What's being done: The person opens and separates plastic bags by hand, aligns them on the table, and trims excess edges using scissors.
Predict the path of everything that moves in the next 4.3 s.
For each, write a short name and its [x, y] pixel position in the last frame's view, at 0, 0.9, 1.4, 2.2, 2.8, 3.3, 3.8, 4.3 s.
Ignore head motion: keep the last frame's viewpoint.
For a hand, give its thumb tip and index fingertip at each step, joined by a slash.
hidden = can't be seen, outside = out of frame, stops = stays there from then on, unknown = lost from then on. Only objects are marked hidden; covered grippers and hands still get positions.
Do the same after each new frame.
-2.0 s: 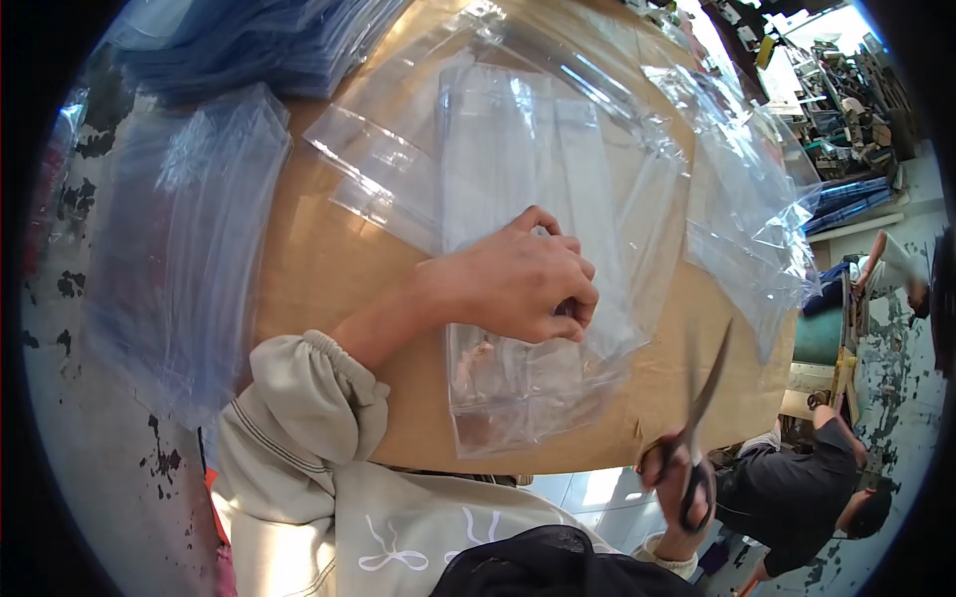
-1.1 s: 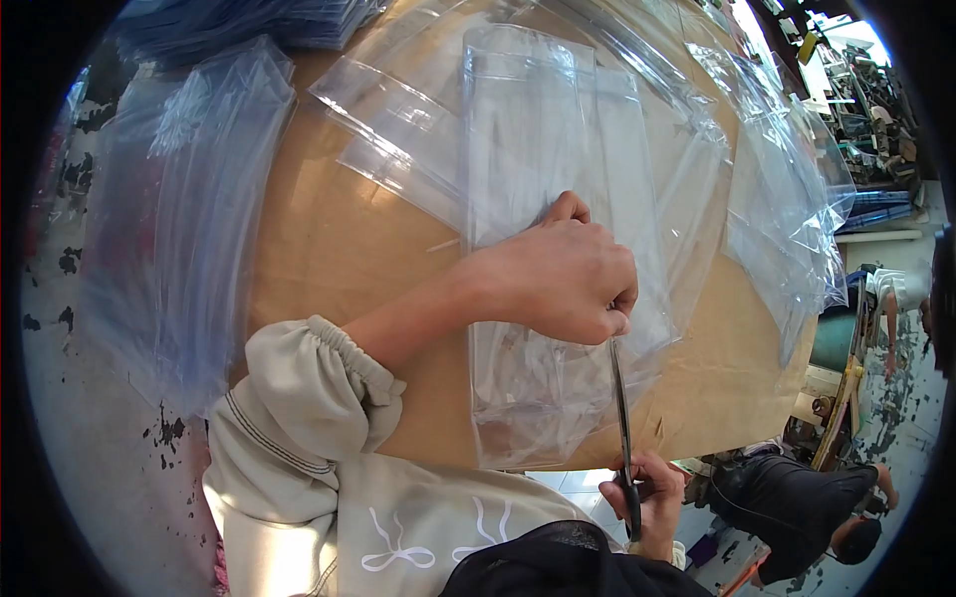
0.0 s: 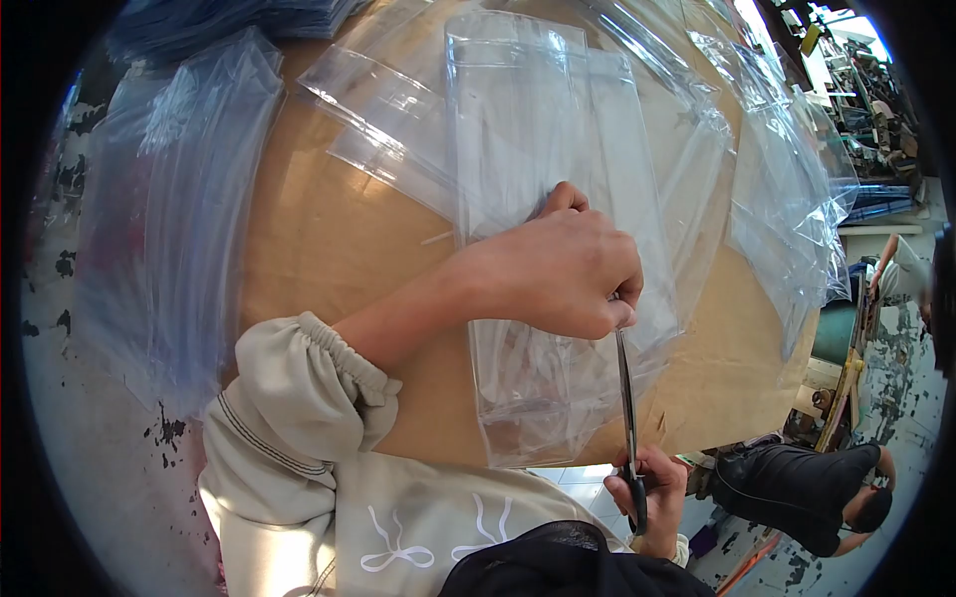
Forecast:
black-handled scissors: [630, 442] [727, 327] [727, 327] [727, 327] [727, 327] [727, 327] [733, 340] [748, 389]
clear plastic bag: [553, 239] [573, 247] [581, 199] [508, 187] [537, 195] [520, 216] [500, 221] [490, 213]
left hand: [616, 319]/[604, 317] [620, 313]/[678, 272] [601, 344]/[638, 199] [541, 364]/[517, 252] [533, 351]/[563, 258] [599, 291]/[589, 276] [588, 277]/[574, 268] [571, 278]/[574, 274]
right hand: [598, 482]/[613, 465] [733, 380]/[760, 335] [603, 352]/[595, 347] [571, 232]/[577, 213] [754, 332]/[761, 333] [719, 379]/[749, 339] [728, 396]/[741, 347] [723, 471]/[712, 402]

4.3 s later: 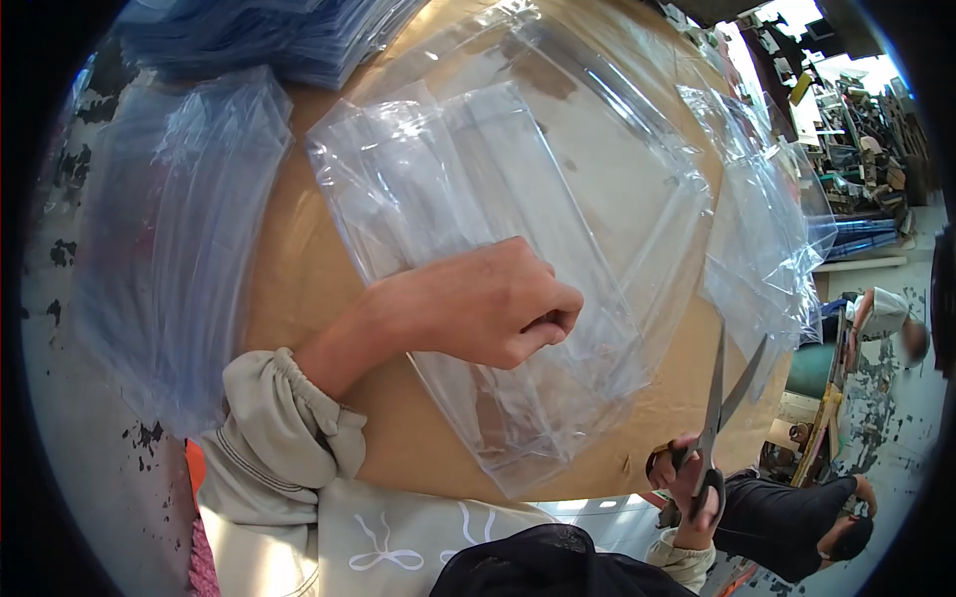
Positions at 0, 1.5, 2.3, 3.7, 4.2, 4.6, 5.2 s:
black-handled scissors: [708, 434] [621, 425] [683, 329] [683, 329] [711, 405] [627, 437] [632, 434]
clear plastic bag: [475, 276] [471, 272] [478, 276] [467, 386] [461, 369] [464, 362] [456, 362]
left hand: [544, 338]/[546, 335] [546, 326]/[568, 314] [561, 357]/[556, 346] [524, 349]/[527, 321] [546, 393]/[524, 372] [551, 369]/[518, 370] [551, 366]/[515, 366]
right hand: [682, 508]/[674, 445] [611, 480]/[620, 456] [693, 395]/[722, 357] [693, 386]/[705, 342] [706, 463]/[682, 420] [630, 488]/[632, 452] [633, 481]/[639, 443]

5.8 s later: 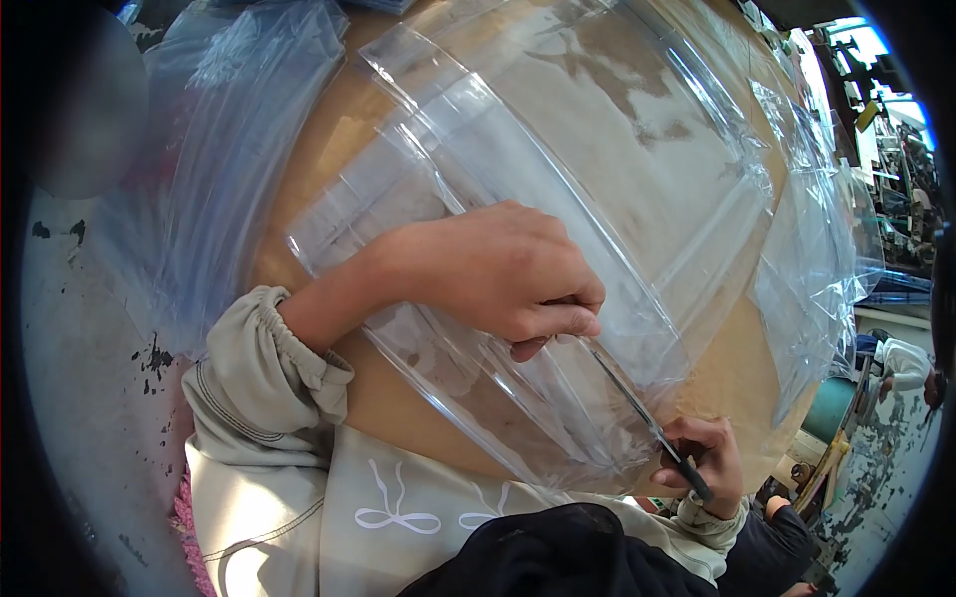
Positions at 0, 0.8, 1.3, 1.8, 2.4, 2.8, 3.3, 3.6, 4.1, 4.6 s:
black-handled scissors: [654, 428] [652, 429] [657, 425] [649, 424] [643, 421] [639, 420] [645, 420] [670, 425] [661, 418] [636, 407]
clear plastic bag: [485, 313] [486, 310] [481, 310] [480, 309] [476, 308] [478, 307] [479, 297] [478, 298] stops
left hand: [591, 331]/[551, 330] [585, 320]/[592, 318] [543, 335]/[629, 278] [543, 329]/[629, 271] [542, 330]/[627, 271] [542, 341]/[618, 285] [526, 295]/[511, 276] [536, 292]/[518, 277] stops
right hand: [645, 480]/[659, 446] [647, 482]/[655, 451] [664, 478]/[658, 450] [653, 464]/[651, 444] [635, 468]/[641, 438] [629, 465]/[638, 437] [645, 469]/[650, 441] [677, 475]/[679, 460] [667, 471]/[668, 453] [631, 462]/[638, 434]

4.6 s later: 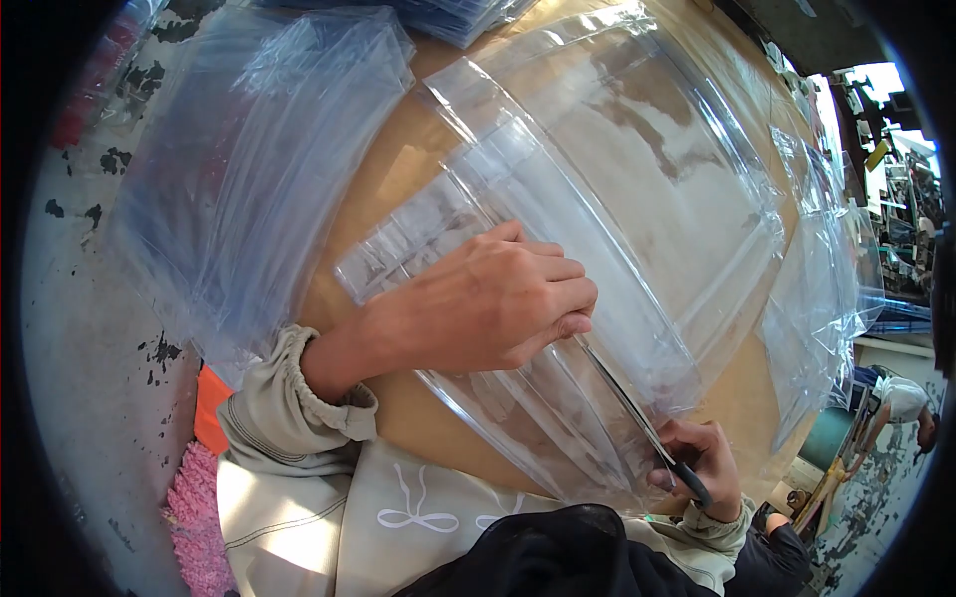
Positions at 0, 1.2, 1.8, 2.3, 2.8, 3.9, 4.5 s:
clear plastic bag: [520, 331] [520, 336] [516, 339] [515, 341] [516, 340] [546, 346] [542, 341]
left hand: [579, 334]/[562, 316] [567, 330]/[546, 315] [566, 327]/[545, 317] [564, 329]/[546, 321] [564, 325]/[550, 303] [548, 284]/[544, 257] [547, 281]/[544, 255]

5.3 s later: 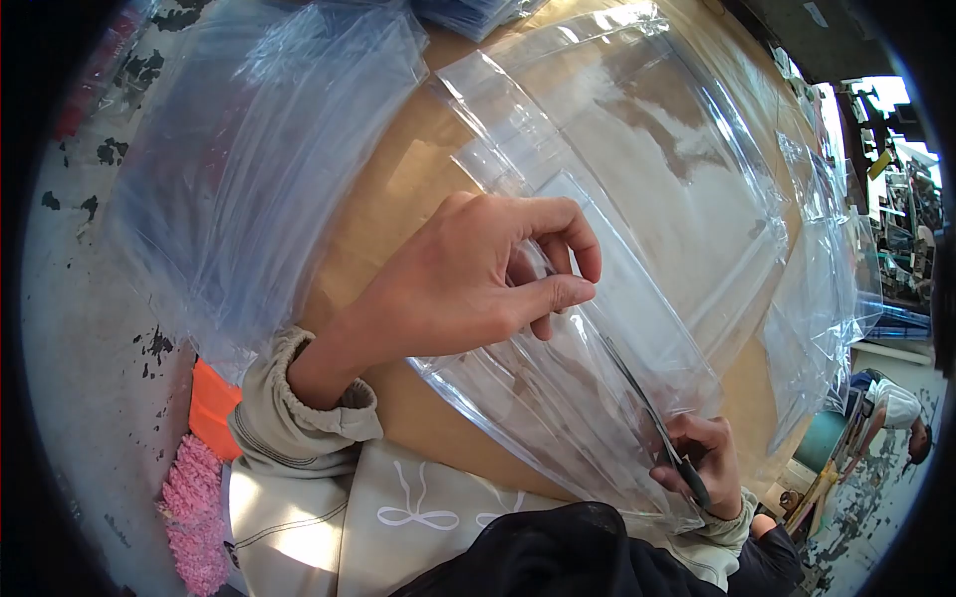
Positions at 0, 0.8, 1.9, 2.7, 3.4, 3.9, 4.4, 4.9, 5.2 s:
black-handled scissors: [662, 430] [671, 422] [666, 413] [665, 403] [664, 401] [761, 328] [775, 314] stops
clear plastic bag: [557, 351] [570, 349] [578, 350] [577, 355] [580, 351] [621, 371] [615, 399] [614, 394] [604, 388]
left hand: [579, 294]/[578, 278] [565, 259]/[577, 224] [571, 273]/[594, 251] [574, 277]/[599, 237] [583, 279]/[574, 279] [527, 403]/[506, 341] [507, 393]/[481, 377] [463, 372]/[436, 371] [457, 353]/[438, 349]
right hand: [645, 474]/[656, 445] [656, 468]/[663, 442] [645, 457]/[660, 432] [639, 447]/[657, 419] [642, 452]/[658, 416] [738, 362]/[765, 336] [694, 429]/[697, 395] [638, 451]/[665, 448] [691, 411]/[719, 388]

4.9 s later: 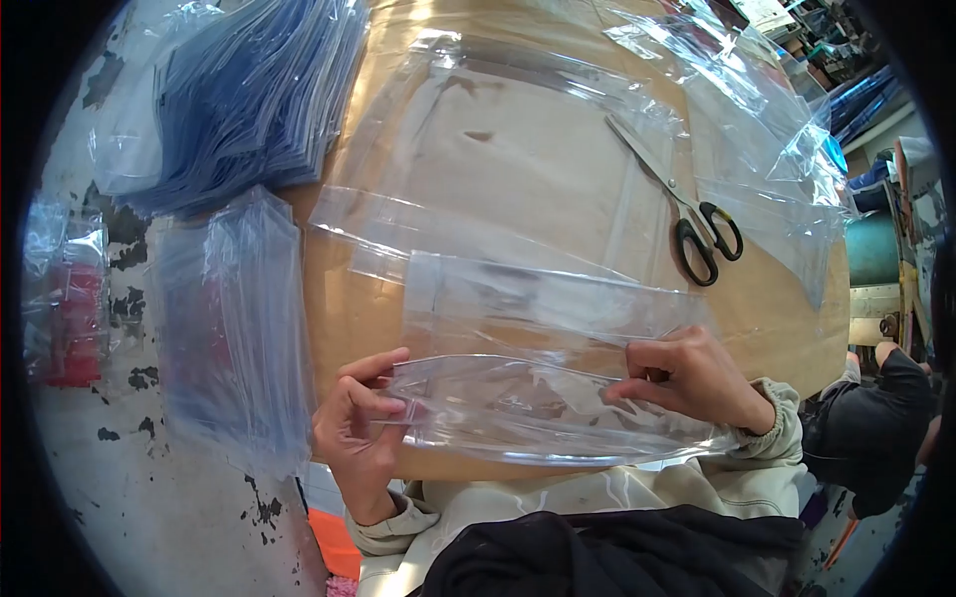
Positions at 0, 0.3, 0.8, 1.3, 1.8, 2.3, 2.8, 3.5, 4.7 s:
clear plastic bag: [545, 363] [548, 361] [563, 358] [562, 359] [520, 332] [510, 322] [526, 262] [470, 233] [512, 275]
left hand: [418, 404]/[392, 411] [411, 393]/[388, 397] [414, 379]/[390, 383] [404, 386]/[375, 394] [300, 364]/[292, 381] [677, 307]/[675, 249] [639, 246]/[644, 206] [611, 325]/[621, 349] [636, 367]/[652, 306]
right hand: [613, 397]/[648, 380] [652, 333]/[664, 297] [694, 311]/[691, 289] [698, 311]/[702, 299] [761, 254]/[762, 250] [703, 258]/[716, 210] [712, 265]/[709, 168] [674, 275]/[672, 271] [685, 262]/[697, 270]

